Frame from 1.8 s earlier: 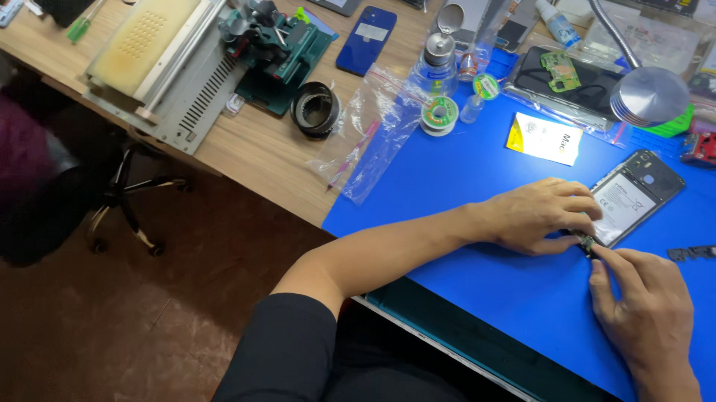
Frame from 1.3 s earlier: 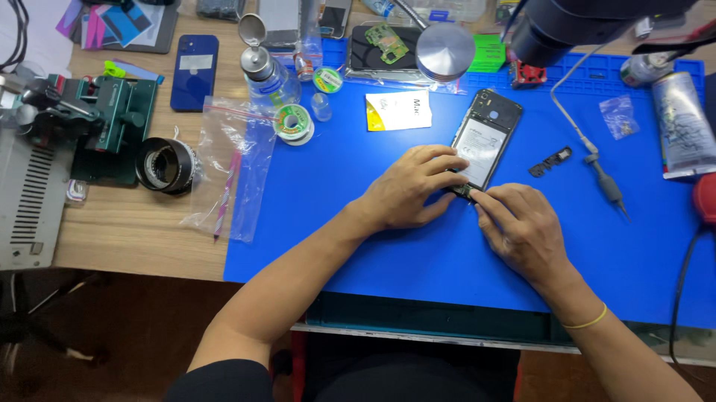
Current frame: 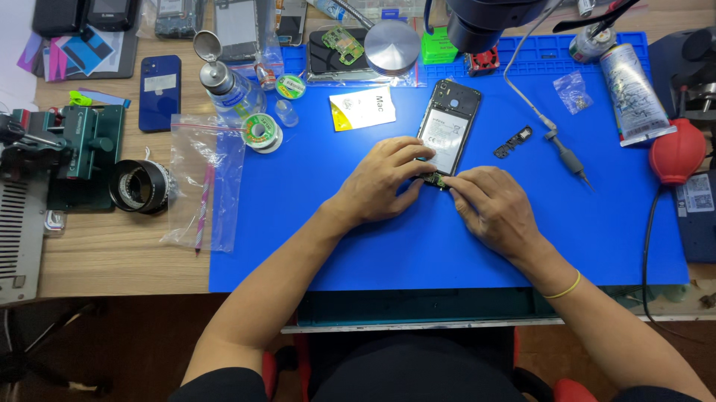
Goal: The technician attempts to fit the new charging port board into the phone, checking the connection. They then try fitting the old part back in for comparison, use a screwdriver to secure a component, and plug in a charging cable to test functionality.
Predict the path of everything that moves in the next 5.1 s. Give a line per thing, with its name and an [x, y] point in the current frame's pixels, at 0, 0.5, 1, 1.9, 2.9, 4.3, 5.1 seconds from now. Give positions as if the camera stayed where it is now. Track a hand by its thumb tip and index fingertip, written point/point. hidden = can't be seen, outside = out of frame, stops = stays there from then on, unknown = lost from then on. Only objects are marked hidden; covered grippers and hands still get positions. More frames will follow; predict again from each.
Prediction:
left hand: [423, 181]/[436, 167] [419, 177]/[436, 168] [418, 177]/[436, 167] [405, 168]/[430, 167] [407, 171]/[426, 176] [440, 179]/[436, 171] [424, 161]/[427, 155]
right hand: [451, 188]/[446, 182] [461, 179]/[453, 175] [448, 189]/[446, 181] [449, 186]/[446, 180] [450, 186]/[446, 181] [467, 176]/[461, 174] [455, 187]/[449, 179]

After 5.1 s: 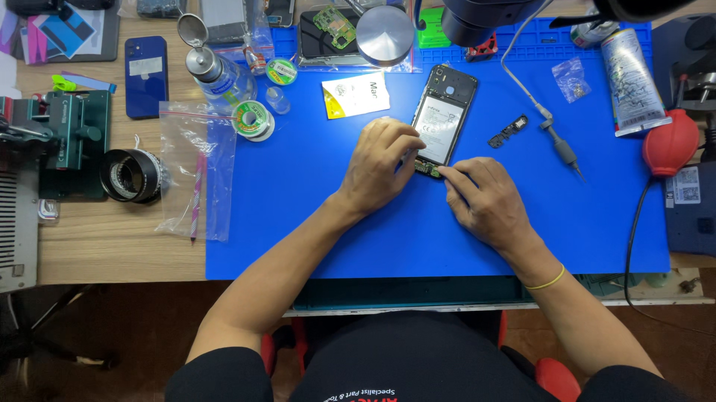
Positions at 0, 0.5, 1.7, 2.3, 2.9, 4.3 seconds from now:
small green charging port board: [427, 168] [424, 166] [421, 185] stops
white-edged desk drawer with teal tray: [470, 294] [470, 294] [470, 294] [495, 296] [501, 296] [492, 300]
left hand: [418, 150]/[421, 145] [403, 146]/[413, 142] [374, 194]/[378, 178] [362, 217]/[366, 203] [361, 214]/[362, 207] [361, 212]/[361, 197]
right hand: [448, 178]/[442, 169] [446, 179]/[442, 169] [462, 238]/[460, 232] [416, 321]/[433, 322] [419, 317]/[435, 322] [416, 329]/[431, 324]

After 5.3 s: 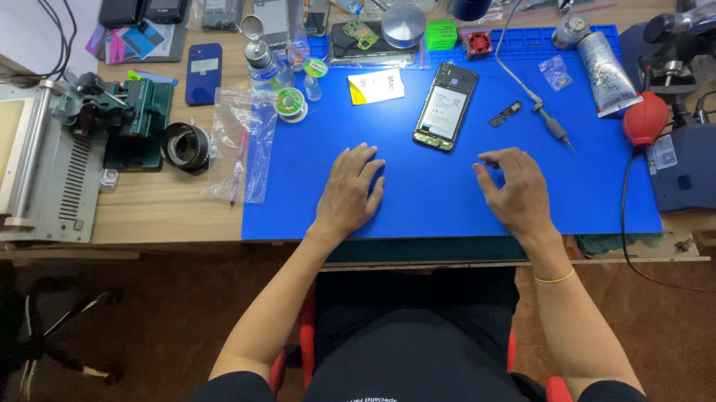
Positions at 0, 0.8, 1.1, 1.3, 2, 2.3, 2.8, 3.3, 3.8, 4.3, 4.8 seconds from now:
opened black smartphone with white battery: [445, 106] [446, 112] [445, 113] [446, 111] [438, 124] [432, 132] [428, 133] [429, 133] [421, 131] [419, 130] [429, 154]
left hand: [382, 178]/[383, 162] [434, 110]/[433, 105] [428, 104]/[433, 92] [442, 117]/[434, 105] [431, 137]/[425, 126] [427, 146]/[421, 132] [406, 138]/[411, 134] [408, 149]/[404, 149] [401, 155]/[402, 152] [430, 88]/[433, 81] [426, 110]/[420, 103]
right hand: [475, 163]/[481, 161] [477, 81]/[473, 77] [472, 96]/[476, 92] [459, 77]/[465, 61] [457, 77]/[452, 68] [453, 79]/[444, 69] [470, 73]/[473, 69] [451, 124]/[452, 131] [439, 117]/[441, 121] [391, 170]/[430, 131] [425, 186]/[443, 151]

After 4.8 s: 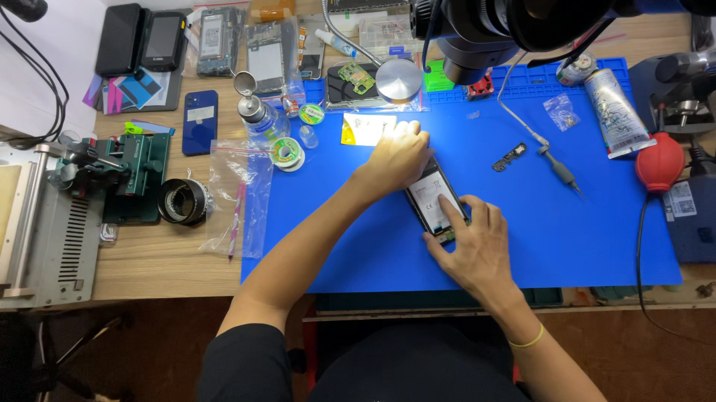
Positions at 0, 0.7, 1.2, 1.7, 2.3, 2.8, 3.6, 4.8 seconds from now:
opened black smartphone with white battery: [431, 198] [421, 203] [388, 183] [391, 191] stops
small green charging port board: [446, 236] [446, 236] [446, 236] [446, 236] [404, 142] [399, 147] [395, 148] [403, 155]
left hand: [426, 152]/[420, 145] [428, 226]/[425, 183] [400, 199]/[389, 161] [405, 209]/[404, 163] [412, 199]/[404, 158] [416, 199]/[412, 160] [416, 200]/[418, 169] [414, 201]/[413, 167]
right hand: [426, 235]/[444, 199] [449, 235]/[478, 197] [423, 189]/[430, 164] [433, 157]/[430, 157] [422, 171]/[423, 168] [421, 171]/[425, 172] [422, 172]/[423, 172] [418, 175]/[427, 162]

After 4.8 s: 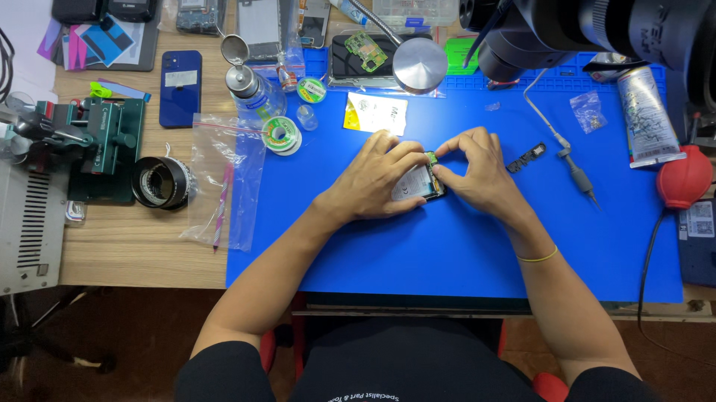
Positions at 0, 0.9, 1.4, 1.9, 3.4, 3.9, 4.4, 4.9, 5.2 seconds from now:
right hand: [429, 171]/[440, 156] [434, 166]/[439, 164] [436, 165]/[436, 165] [434, 168]/[438, 166] [433, 169]/[437, 137] stops

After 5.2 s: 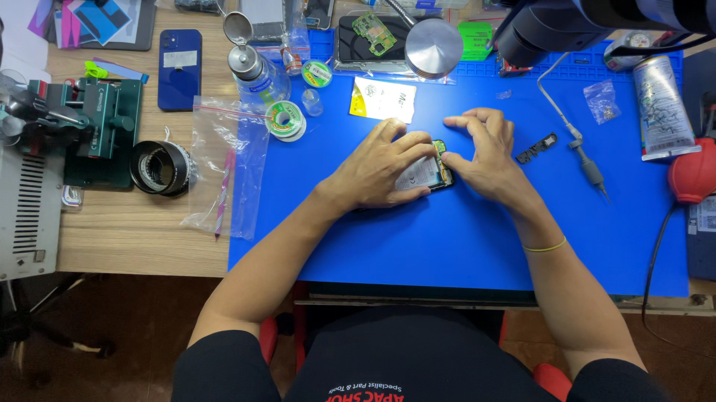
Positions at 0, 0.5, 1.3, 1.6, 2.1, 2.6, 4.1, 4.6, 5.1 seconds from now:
right hand: [443, 158]/[446, 123] [445, 159]/[447, 123] [435, 157]/[449, 111] stops

